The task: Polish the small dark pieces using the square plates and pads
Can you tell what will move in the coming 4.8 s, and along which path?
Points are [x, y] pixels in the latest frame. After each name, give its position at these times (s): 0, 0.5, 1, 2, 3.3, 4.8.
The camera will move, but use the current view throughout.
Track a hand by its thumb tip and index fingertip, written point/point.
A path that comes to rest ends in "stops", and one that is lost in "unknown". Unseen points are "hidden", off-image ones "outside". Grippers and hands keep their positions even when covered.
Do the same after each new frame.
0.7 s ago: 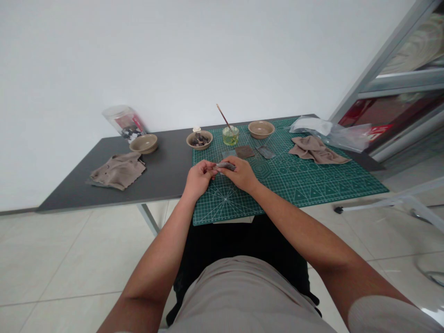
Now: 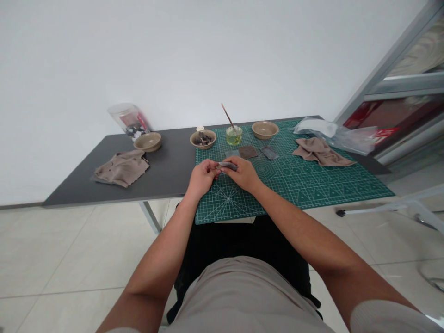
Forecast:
right hand: [222, 169]/[221, 166] [223, 169]/[220, 166] [225, 168]/[223, 166] [224, 169]/[225, 166] [228, 162]/[229, 161] [222, 170]/[226, 163]

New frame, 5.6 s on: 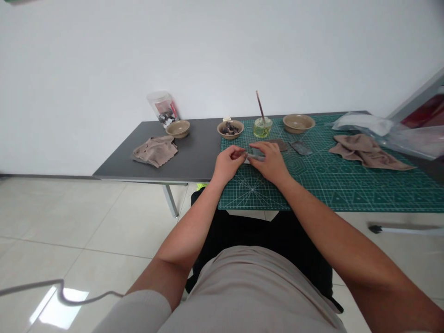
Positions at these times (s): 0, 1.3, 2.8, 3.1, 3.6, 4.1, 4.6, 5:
small dark piece: [242, 154] [256, 163] [256, 164] [262, 163] [259, 165] [256, 161] [262, 160] [257, 160]
left hand: [246, 156]/[245, 153] [250, 164]/[251, 161] stops
right hand: [250, 158]/[248, 148] [257, 165]/[252, 164] [254, 167]/[251, 169] [261, 165]/[259, 167] [258, 169]/[255, 172] [254, 162]/[253, 166] [261, 163]/[260, 164] [255, 161]/[253, 163]

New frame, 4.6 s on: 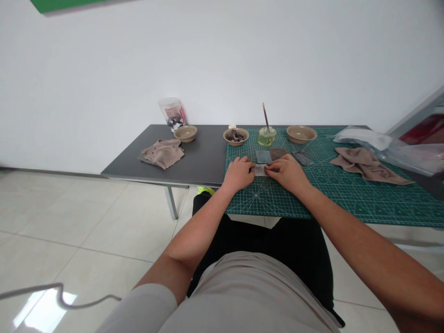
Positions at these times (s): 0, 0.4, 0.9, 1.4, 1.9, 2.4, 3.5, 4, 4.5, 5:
gray square sanding pad: [259, 170] [258, 170] [258, 169] [259, 169] [257, 169] [256, 169] [258, 165] [265, 168] [265, 166] [265, 162]
small dark piece: [266, 167] [261, 167] [263, 171] [262, 166] [259, 171] [261, 169] [252, 165] stops
right hand: [266, 169]/[264, 171] [259, 168]/[257, 169] [264, 174]/[261, 175] [262, 167]/[259, 169] [258, 174]/[255, 176] [259, 171]/[257, 173] [255, 170]/[256, 159] [261, 164]/[260, 161] [263, 165]/[264, 155] [263, 162]/[259, 159]

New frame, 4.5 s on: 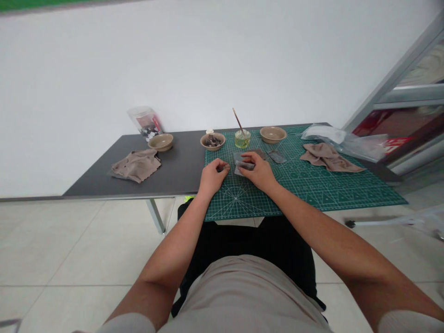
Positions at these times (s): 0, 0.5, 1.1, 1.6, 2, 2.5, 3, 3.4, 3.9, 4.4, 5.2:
gray square sanding pad: [242, 168] [241, 165] [226, 166] [227, 165] [229, 166] [233, 163] [226, 166] [227, 166] [227, 165] [235, 162] [233, 167]
left hand: [228, 168]/[227, 168] [230, 171]/[230, 169] [226, 170]/[226, 170] [227, 169]/[226, 172] [229, 168]/[226, 170] [230, 168]/[228, 165] [225, 170]/[225, 167] [226, 170]/[225, 170] [227, 168]/[223, 168] [226, 165]/[225, 159] [226, 168]/[226, 164]
right hand: [240, 167]/[240, 158] [240, 165]/[235, 162] [233, 171]/[224, 162] [233, 172]/[224, 162] [234, 172]/[227, 160] [236, 168]/[230, 157] [232, 173]/[224, 163] [232, 173]/[225, 162] [232, 173]/[225, 160] [238, 166]/[232, 156] [234, 169]/[229, 166]

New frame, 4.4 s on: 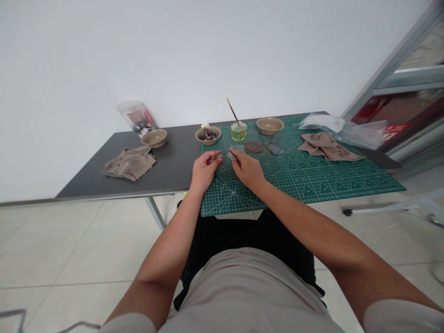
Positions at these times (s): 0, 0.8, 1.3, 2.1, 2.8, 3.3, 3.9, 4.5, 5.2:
gray square sanding pad: [231, 156] [229, 161] [232, 165] stops
small dark piece: [219, 158] [221, 160] [224, 163] [222, 164] [218, 161] [225, 164] [234, 167] [237, 167] [244, 160]
left hand: [222, 160]/[221, 153] [222, 162]/[222, 159] [228, 166]/[225, 164] [223, 165]/[223, 164] [220, 164]/[220, 157] [223, 170]/[228, 166] [228, 172]/[232, 163] [224, 170]/[233, 163] [227, 168]/[229, 155]
right hand: [235, 160]/[228, 150] [231, 164]/[225, 160] [229, 163]/[229, 166] [230, 163]/[229, 165] [227, 167]/[226, 160] [225, 167]/[226, 165] [232, 171]/[233, 171] [235, 170]/[236, 171] [241, 163]/[242, 156]

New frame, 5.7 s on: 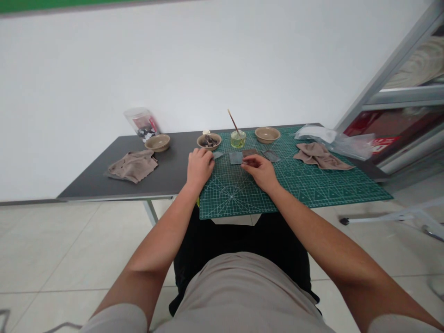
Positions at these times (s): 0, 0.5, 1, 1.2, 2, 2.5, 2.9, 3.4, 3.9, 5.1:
small dark piece: [244, 163] [243, 164] [231, 170] [230, 172] [231, 174] [230, 174] [231, 174] [231, 173] [229, 170] [224, 167]
light wooden brush: [234, 122] [234, 122] [234, 122] [234, 122] [234, 122] [234, 122] [235, 124] [234, 125] [244, 110] [252, 158]
left hand: [212, 161]/[214, 162] [221, 169]/[222, 163] [234, 176]/[234, 175] [235, 175]/[233, 172] [234, 178]/[234, 175] [234, 177]/[234, 175] [234, 177]/[234, 174] [234, 176]/[234, 174] [231, 172]/[233, 171] [229, 170]/[227, 165]
right hand: [241, 166]/[243, 162] [239, 165]/[242, 160] [230, 172]/[236, 169] [236, 142]/[240, 144] [230, 114]/[235, 110] [232, 118]/[225, 117] [231, 114]/[230, 114] [229, 117]/[232, 121] [242, 96]/[246, 103] [269, 144]/[271, 151]

